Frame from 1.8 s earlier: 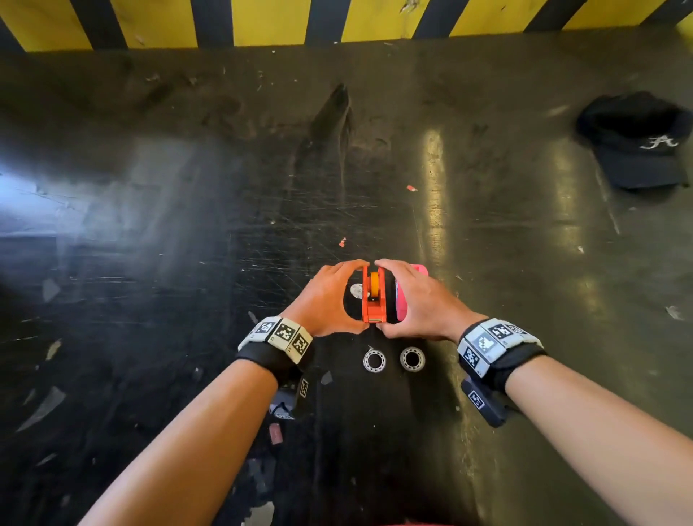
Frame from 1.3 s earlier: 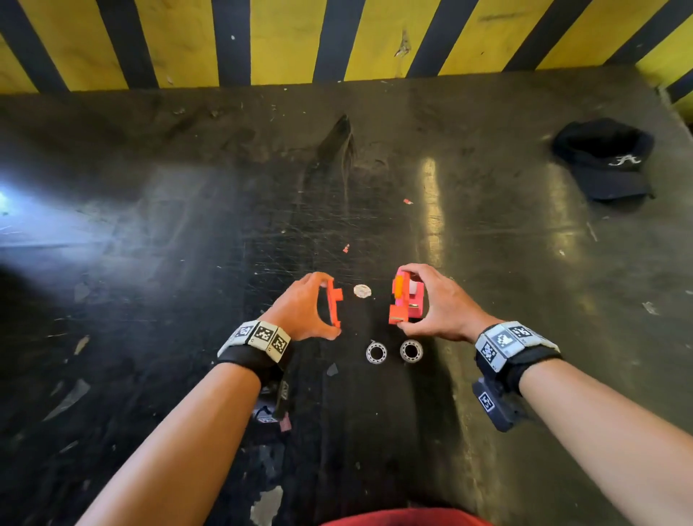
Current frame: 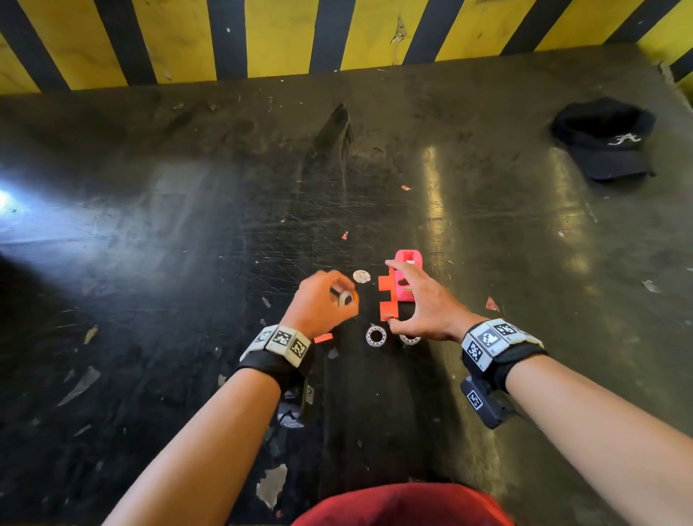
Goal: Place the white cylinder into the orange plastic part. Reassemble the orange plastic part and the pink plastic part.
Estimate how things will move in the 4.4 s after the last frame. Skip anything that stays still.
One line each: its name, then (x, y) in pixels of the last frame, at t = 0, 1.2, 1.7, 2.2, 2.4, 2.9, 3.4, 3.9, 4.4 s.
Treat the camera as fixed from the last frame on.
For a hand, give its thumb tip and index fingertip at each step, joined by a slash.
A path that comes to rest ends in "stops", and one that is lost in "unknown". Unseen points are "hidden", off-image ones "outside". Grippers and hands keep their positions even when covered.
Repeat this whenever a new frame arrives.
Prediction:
orange tape dispenser half with cutter: (390, 295) (404, 307) (388, 309) (390, 315) (392, 315) (404, 321) (395, 320) (379, 315) (393, 307)
orange tape dispenser side plate: (323, 337) (323, 337) (323, 337) (324, 339) (325, 339) (326, 340) (311, 347) (308, 341) (373, 317)
yellow tape roll: (346, 298) (353, 347) stops
whitish clear tape roll: (376, 336) (381, 292) (379, 294) (386, 297) (388, 297) (399, 301) (392, 302) (374, 299) (387, 288)
left hand: (355, 306)/(353, 291) (378, 309)/(379, 282) (374, 310)/(376, 279) (380, 307)/(368, 272) (387, 299)/(381, 277) (329, 345)/(320, 297) (297, 368)/(327, 306) (294, 364)/(324, 313) (368, 331)/(369, 272)
right hand: (388, 326)/(387, 263) (401, 337)/(403, 272) (389, 341)/(387, 271) (388, 345)/(388, 282) (389, 346)/(391, 284) (405, 352)/(408, 292) (394, 350)/(398, 292) (379, 342)/(381, 288) (389, 334)/(390, 280)

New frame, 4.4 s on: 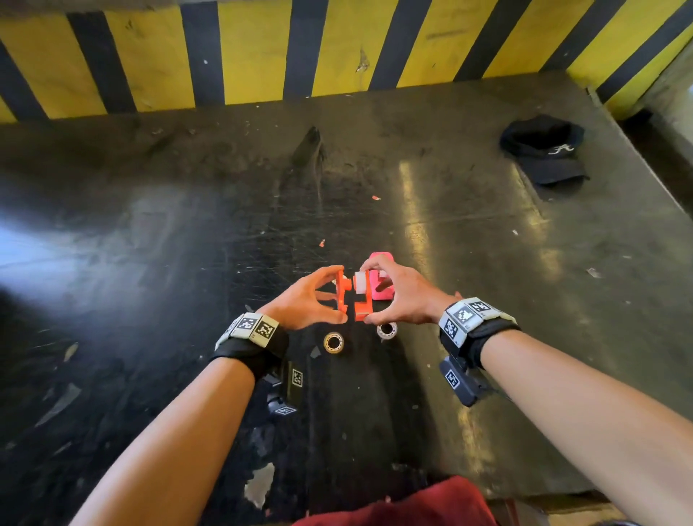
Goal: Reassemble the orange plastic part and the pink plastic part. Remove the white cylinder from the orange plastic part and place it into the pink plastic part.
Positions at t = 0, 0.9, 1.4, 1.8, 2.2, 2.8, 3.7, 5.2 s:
orange tape dispenser half with cutter: (366, 298) (365, 291) (363, 296) (363, 293) (362, 295) (366, 294) (366, 293) (352, 267)
orange tape dispenser side plate: (342, 292) (349, 287) (346, 294) (348, 296) (345, 294) (350, 290) (350, 290) (338, 276)
whitish clear tape roll: (361, 282) (359, 278) (354, 281) (355, 281) (353, 282) (357, 287) (357, 283) (345, 267)
left hand: (345, 322)/(343, 270) (354, 323)/(351, 259) (354, 273)/(351, 259) (356, 278)/(355, 275) (355, 304)/(357, 298) (361, 324)/(365, 319) (363, 316)/(352, 260) (352, 287)/(339, 241)
right hand: (364, 323)/(362, 275) (364, 322)/(364, 263) (361, 324)/(356, 263) (360, 319)/(355, 260) (359, 318)/(353, 271) (363, 321)/(356, 274) (371, 322)/(360, 261) (373, 299)/(376, 246)

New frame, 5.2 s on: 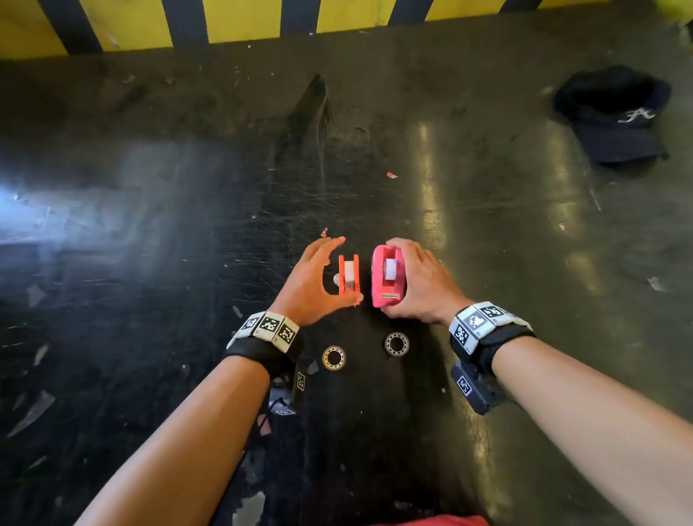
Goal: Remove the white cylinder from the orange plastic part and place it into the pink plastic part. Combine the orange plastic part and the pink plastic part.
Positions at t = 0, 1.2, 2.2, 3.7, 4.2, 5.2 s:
whitish clear tape roll: (396, 344) (396, 344) (396, 344) (399, 339) (371, 298) (362, 297)
whitish clear tape roll: (390, 269) (348, 286) (357, 289) hidden (374, 366) (374, 366)
small clear plastic spindle: hidden hidden hidden (414, 306) (381, 298) hidden
left hand: (358, 299)/(343, 239) (349, 305)/(347, 273) (360, 309)/(357, 275) (405, 351)/(401, 327) (370, 306)/(373, 287) (360, 305)/(360, 283)
right hand: (382, 313)/(389, 246) (389, 317)/(390, 251) (363, 293)/(363, 287) (417, 310)/(421, 308) (388, 302)/(390, 299) (396, 294)/(388, 282)

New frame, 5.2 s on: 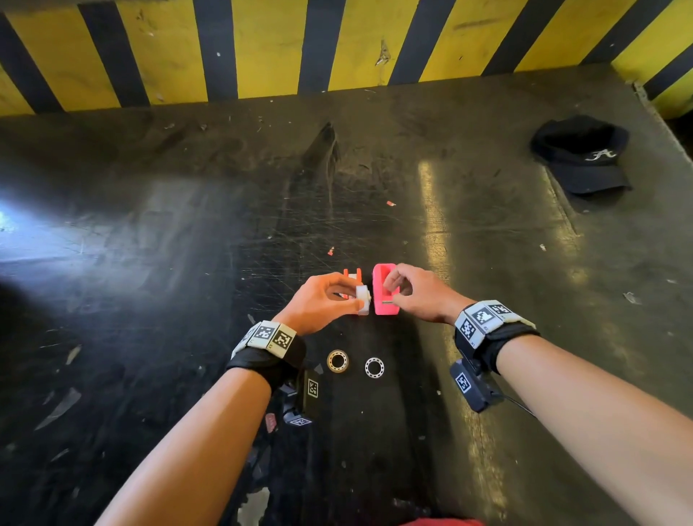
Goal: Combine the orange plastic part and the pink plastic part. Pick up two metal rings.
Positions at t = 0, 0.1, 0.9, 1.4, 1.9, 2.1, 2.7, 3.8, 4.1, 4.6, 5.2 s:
pink tape dispenser: (384, 289) (386, 288) (380, 296) (376, 299) (374, 299) (374, 299) (375, 300) (376, 295) (394, 287) (390, 287) (390, 280)
whitish clear tape roll: (363, 299) (360, 296) (374, 281) (374, 290) (374, 288) (373, 291) (374, 290) (376, 286) (395, 281) stops
left hand: (361, 305)/(361, 288) (358, 302)/(360, 282) (372, 291)/(377, 269) (373, 304)/(376, 278) (372, 292)/(364, 269) (365, 285)/(363, 271) (370, 294)/(371, 292) (354, 309)/(378, 314) (323, 298)/(344, 307) (340, 313)/(339, 296) (345, 364)/(343, 333)
right hand: (393, 300)/(386, 289) (391, 311)/(389, 275) (380, 329)/(377, 264) (374, 331)/(377, 264) (372, 329)/(375, 271) (373, 332)/(373, 278) (373, 334)/(371, 278) (371, 325)/(376, 266) (392, 319)/(394, 260) (390, 318)/(390, 262) (365, 347)/(366, 328)

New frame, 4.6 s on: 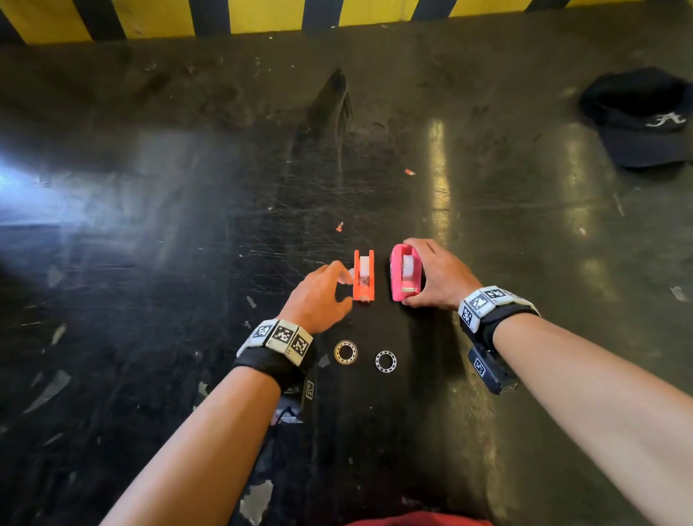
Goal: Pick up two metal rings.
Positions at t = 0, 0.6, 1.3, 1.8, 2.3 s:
yellow tape roll: (345, 351) (345, 351) (310, 331) (282, 271) (287, 273)
whitish clear tape roll: (386, 361) (386, 361) (372, 323) (319, 271) (314, 274)
left hand: (350, 302)/(349, 282) (355, 358)/(352, 324) (318, 339)/(316, 316) (288, 276)/(288, 261) (294, 282)/(287, 255)
right hand: (404, 307)/(407, 243) (377, 343)/(379, 321) (368, 340)/(360, 326) (320, 279)/(312, 265) (314, 279)/(304, 259)

